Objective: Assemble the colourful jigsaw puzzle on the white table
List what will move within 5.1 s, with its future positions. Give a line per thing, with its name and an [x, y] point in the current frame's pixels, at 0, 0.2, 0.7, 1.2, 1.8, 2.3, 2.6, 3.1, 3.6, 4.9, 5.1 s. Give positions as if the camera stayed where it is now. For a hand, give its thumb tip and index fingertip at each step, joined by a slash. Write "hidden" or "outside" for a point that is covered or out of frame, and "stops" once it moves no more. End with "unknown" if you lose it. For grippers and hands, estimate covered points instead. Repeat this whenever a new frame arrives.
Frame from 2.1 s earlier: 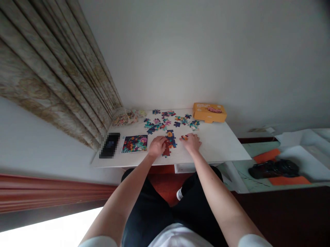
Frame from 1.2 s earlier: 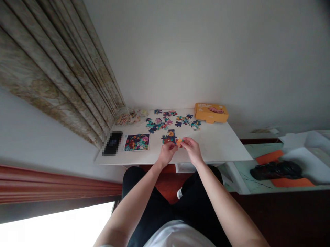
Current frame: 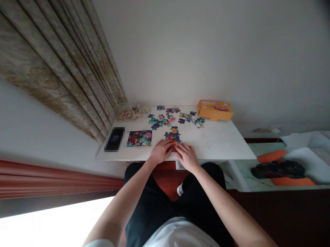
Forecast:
navy puzzle piece with red flower: hidden hidden hidden hidden hidden hidden hidden hidden [165, 120] [163, 134] [161, 138]
left hand: [171, 149]/[175, 144] [171, 149]/[175, 144] [171, 149]/[175, 144] [173, 151]/[177, 148] [172, 149]/[176, 146] [166, 132]/[168, 128] [162, 126]/[164, 122] [150, 123]/[151, 119] [138, 122]/[140, 119] [163, 138]/[164, 132] [162, 139]/[161, 134]
right hand: [176, 152]/[173, 146] [176, 153]/[173, 147] [175, 153]/[172, 147] [182, 147]/[179, 143] [181, 146]/[179, 141] [174, 145]/[172, 134] [173, 145]/[172, 134] [173, 130]/[171, 127] [165, 124]/[162, 119] [172, 132]/[171, 131] [173, 138]/[170, 134]

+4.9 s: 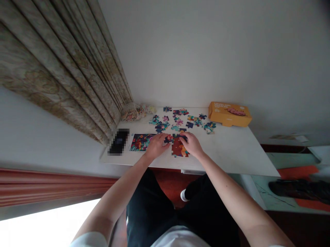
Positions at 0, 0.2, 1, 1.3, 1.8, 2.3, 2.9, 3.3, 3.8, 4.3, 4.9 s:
dark blue and purple puzzle piece: hidden hidden hidden hidden hidden hidden hidden [176, 112] [177, 111] [178, 111] [172, 133]
left hand: [169, 143]/[171, 137] [168, 144]/[167, 139] [164, 145]/[169, 141] [166, 146]/[170, 142] [169, 147]/[172, 145] [176, 153]/[179, 146] [177, 152]/[180, 146] [177, 150]/[179, 146] [182, 158]/[182, 151] [181, 158]/[182, 152] [172, 145]/[174, 139]
right hand: [179, 138]/[178, 136] [179, 144]/[177, 138] [179, 144]/[177, 139] [179, 144]/[177, 139] [179, 144]/[177, 139] [180, 145]/[178, 138] [181, 145]/[179, 139] [183, 131]/[182, 129] [176, 114]/[173, 109] [176, 111]/[177, 112] [171, 138]/[171, 133]

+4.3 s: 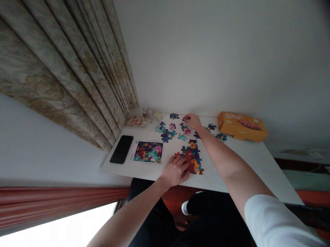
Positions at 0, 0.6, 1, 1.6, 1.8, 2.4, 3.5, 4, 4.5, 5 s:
dark blue and purple puzzle piece: [186, 119] [180, 144] [181, 149] [180, 149] [183, 149] [180, 147] stops
red and teal puzzle piece: [193, 120] [193, 120] [193, 120] [193, 120] [193, 120] [193, 120] [193, 120] [193, 120] [197, 128] [202, 141]
left hand: [189, 173]/[190, 165] [180, 157]/[182, 151] [178, 147]/[180, 146] [176, 147]/[179, 146] [181, 153]/[183, 148] [186, 161]/[184, 151] [188, 168]/[190, 158] [182, 168]/[183, 162] [180, 166]/[182, 159] [185, 151]/[185, 144]
right hand: [184, 118]/[184, 120] [178, 149]/[178, 143] [182, 151]/[183, 144] [191, 159]/[190, 152] [191, 159]/[189, 152] [191, 160]/[189, 151] [196, 129]/[197, 125] [193, 121]/[196, 117] unknown

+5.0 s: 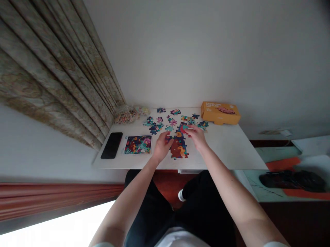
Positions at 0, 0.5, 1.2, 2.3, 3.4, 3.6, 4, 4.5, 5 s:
red and teal puzzle piece: [184, 128] [178, 148] [168, 155] [168, 153] hidden hidden hidden hidden hidden
left hand: [171, 140]/[170, 133] [178, 153]/[177, 142] [171, 159]/[167, 153] [165, 159]/[173, 157] [167, 160]/[173, 154] [169, 162]/[173, 153] [170, 162]/[173, 153] [170, 163]/[172, 154] [177, 160]/[178, 149]
right hand: [185, 129]/[186, 127] [178, 148]/[179, 146] [179, 152]/[178, 146] [179, 152]/[177, 147] [179, 152]/[177, 147] [179, 152]/[177, 147] [179, 152]/[177, 147] [179, 153]/[177, 147] [181, 148]/[178, 145]

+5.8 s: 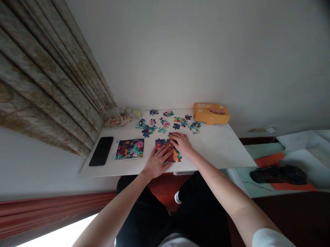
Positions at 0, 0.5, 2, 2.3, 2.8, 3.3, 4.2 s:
teal and blue patterned puzzle piece: [193, 128] [190, 129] [175, 153] [171, 158] [169, 163] [180, 162] [170, 164]
left hand: [171, 162]/[173, 152] [177, 149]/[178, 142] [173, 151]/[172, 147] [166, 157]/[166, 155] [167, 168]/[168, 158] [168, 167]/[171, 157] [168, 169]/[169, 160]
right hand: [171, 140]/[168, 138] [189, 129]/[187, 128] [173, 154]/[174, 148] [173, 157]/[172, 154] [171, 160]/[168, 157] [180, 159]/[179, 156] [173, 165]/[172, 161]

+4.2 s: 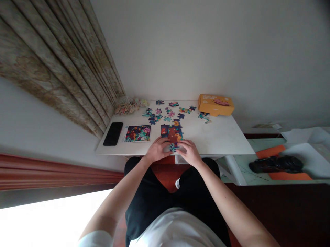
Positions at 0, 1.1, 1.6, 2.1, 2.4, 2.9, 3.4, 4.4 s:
left hand: [171, 152]/[173, 145] [170, 151]/[172, 145] [170, 151]/[173, 146] [170, 150]/[173, 146] [170, 149]/[172, 143] [170, 146]/[171, 140] [169, 146]/[170, 140] [175, 141]/[176, 135]
right hand: [176, 149]/[175, 145] [175, 150]/[174, 146] [175, 149]/[174, 145] [175, 149]/[174, 145] [177, 141]/[176, 139] [167, 123]/[166, 124] [185, 128]/[183, 126] [209, 115]/[211, 111]

